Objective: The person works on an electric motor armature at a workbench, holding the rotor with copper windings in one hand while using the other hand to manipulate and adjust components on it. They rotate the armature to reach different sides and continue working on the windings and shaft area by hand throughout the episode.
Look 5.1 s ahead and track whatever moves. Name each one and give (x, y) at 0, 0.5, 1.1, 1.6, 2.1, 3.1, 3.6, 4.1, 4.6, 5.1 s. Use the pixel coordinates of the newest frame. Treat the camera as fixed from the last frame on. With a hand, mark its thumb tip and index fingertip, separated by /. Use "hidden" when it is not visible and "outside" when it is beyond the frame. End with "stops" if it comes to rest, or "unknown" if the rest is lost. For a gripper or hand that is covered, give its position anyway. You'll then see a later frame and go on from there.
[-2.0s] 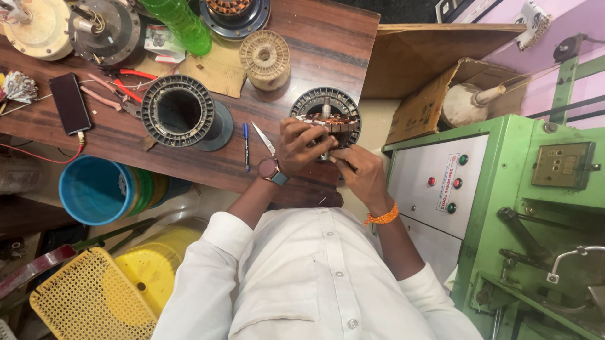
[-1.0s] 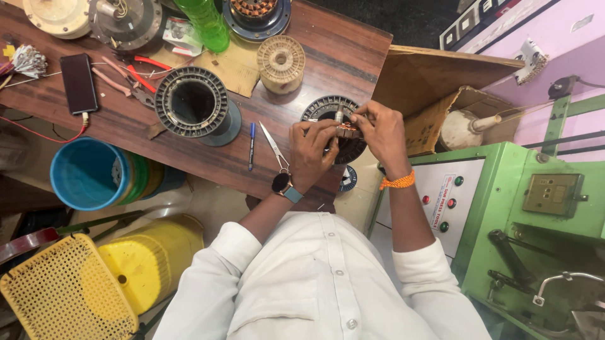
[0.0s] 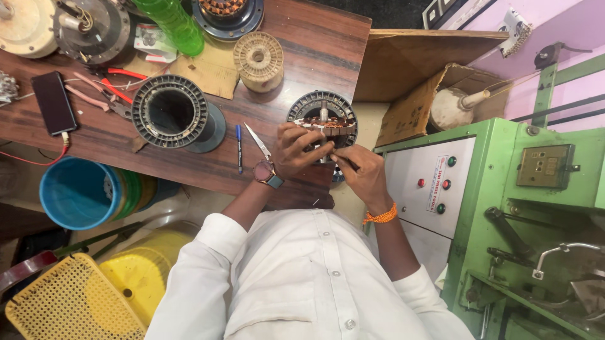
left hand: (327, 150)/(338, 144) (330, 140)/(323, 140) (341, 140)/(334, 127) (334, 140)/(333, 126) (333, 148)/(343, 142) (333, 136)/(331, 126) (331, 142)/(339, 122) (322, 145)/(334, 125) (329, 152)/(333, 145) (321, 141)/(315, 141)
right hand: (335, 157)/(337, 153) (339, 137)/(344, 132) (349, 113)/(352, 111) (350, 135)/(353, 129) (341, 152)/(342, 149) (346, 106)/(350, 105) (353, 142)/(357, 140) (343, 153)/(347, 154) (327, 168)/(329, 163) (328, 120)/(332, 117)

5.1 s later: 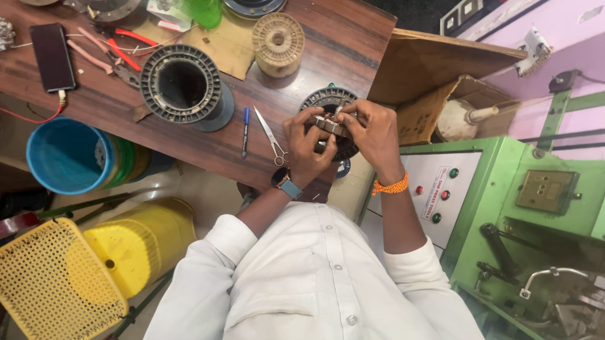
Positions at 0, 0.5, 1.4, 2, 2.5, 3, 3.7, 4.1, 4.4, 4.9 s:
left hand: (332, 136)/(326, 135) (341, 144)/(349, 127) (342, 142)/(333, 143) (340, 140)/(331, 139) (340, 142)/(346, 127) (348, 152)/(346, 147) (340, 143)/(333, 140) (343, 146)/(350, 124) (340, 146)/(346, 130) (347, 146)/(337, 148)
right hand: (343, 116)/(346, 113) (365, 141)/(367, 140) (351, 146)/(357, 144) (352, 117)/(354, 116) (362, 147)/(363, 141) (330, 169)/(333, 164) (357, 112)/(357, 110) (372, 146)/(375, 146) (360, 156)/(362, 154) (335, 175)/(338, 171)

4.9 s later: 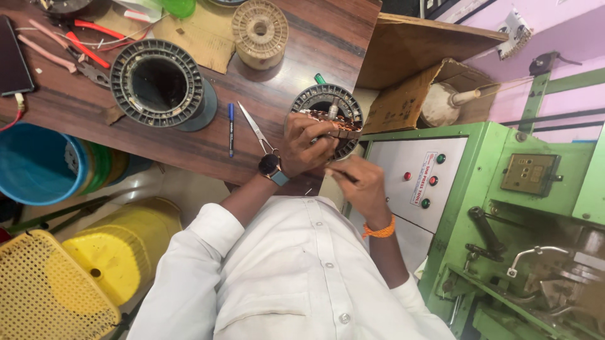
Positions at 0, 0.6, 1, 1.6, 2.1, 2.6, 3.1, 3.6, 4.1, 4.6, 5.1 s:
left hand: (338, 140)/(329, 143) (330, 136)/(324, 136) (337, 140)/(346, 123) (333, 149)/(344, 145) (332, 135)/(327, 135) (339, 140)/(341, 124) (333, 140)/(344, 123) (337, 147)/(346, 145) (329, 137)/(325, 137) (339, 142)/(342, 125) (331, 144)/(348, 144)
right hand: (328, 170)/(331, 166) (346, 109)/(345, 109) (360, 132)/(362, 132) (340, 154)/(341, 152) (345, 125)/(350, 121) (361, 117)/(361, 115) (348, 147)/(350, 144) (333, 168)/(335, 164) (341, 113)/(344, 110) (363, 126)/(364, 125) (336, 151)/(339, 149)

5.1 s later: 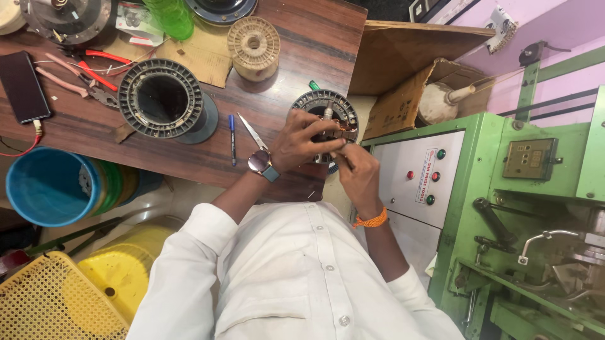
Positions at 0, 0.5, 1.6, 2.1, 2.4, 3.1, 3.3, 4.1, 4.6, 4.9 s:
left hand: (329, 145)/(344, 143) (323, 138)/(317, 137) (326, 142)/(337, 125) (329, 165)/(338, 144) (330, 140)/(322, 140) (319, 140)/(314, 140) (324, 141)/(320, 139) (330, 147)/(338, 131) (332, 155)/(337, 149) (325, 145)/(319, 144)
right hand: (334, 152)/(337, 149) (335, 133)/(340, 132) (353, 136)/(355, 132) (333, 157)/(334, 154) (337, 160)/(338, 153) (338, 115)/(336, 111) (343, 109)/(342, 106) (340, 149)/(343, 147) (333, 167)/(338, 165) (341, 145)/(345, 141)

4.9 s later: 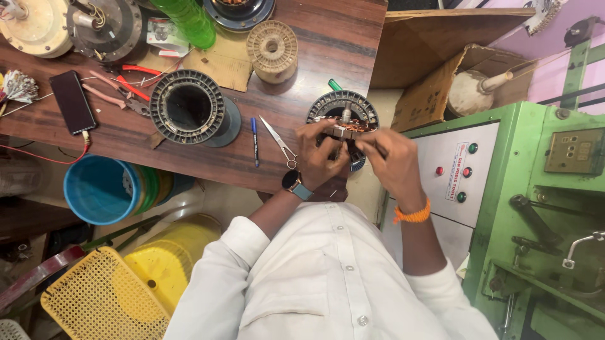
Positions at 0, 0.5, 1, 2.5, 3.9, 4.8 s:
left hand: (345, 144)/(339, 144) (351, 142)/(344, 131) (348, 147)/(358, 130) (352, 145)/(356, 125) (355, 143)/(347, 131) (354, 143)/(354, 124)
right hand: (361, 144)/(365, 140) (371, 117)/(372, 116) (359, 155)/(360, 150) (376, 147)/(381, 144) (373, 108)/(376, 109) (372, 152)/(374, 152)

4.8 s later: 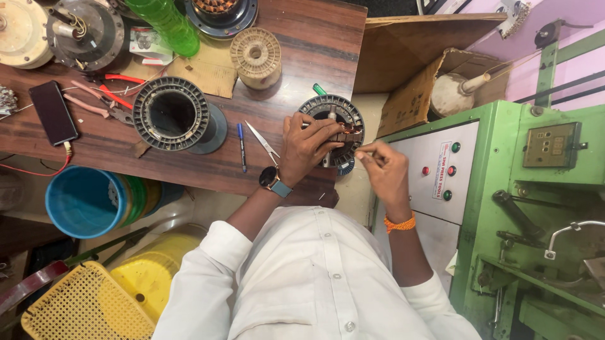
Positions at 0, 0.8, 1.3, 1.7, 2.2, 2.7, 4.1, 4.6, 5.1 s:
left hand: (339, 145)/(339, 126) (324, 146)/(318, 144) (334, 143)/(328, 142) (328, 145)/(337, 132) (333, 155)/(343, 148) (331, 147)/(325, 147) (338, 150)/(342, 130) (346, 158)/(347, 151) (333, 147)/(330, 144)
right hand: (357, 153)/(360, 153) (343, 131)/(347, 127) (347, 107)/(349, 106) (374, 138)/(375, 135) (340, 165)/(343, 162) (346, 137)/(349, 134) (359, 153)/(360, 150) (337, 172)/(341, 169) (344, 130)/(348, 126)

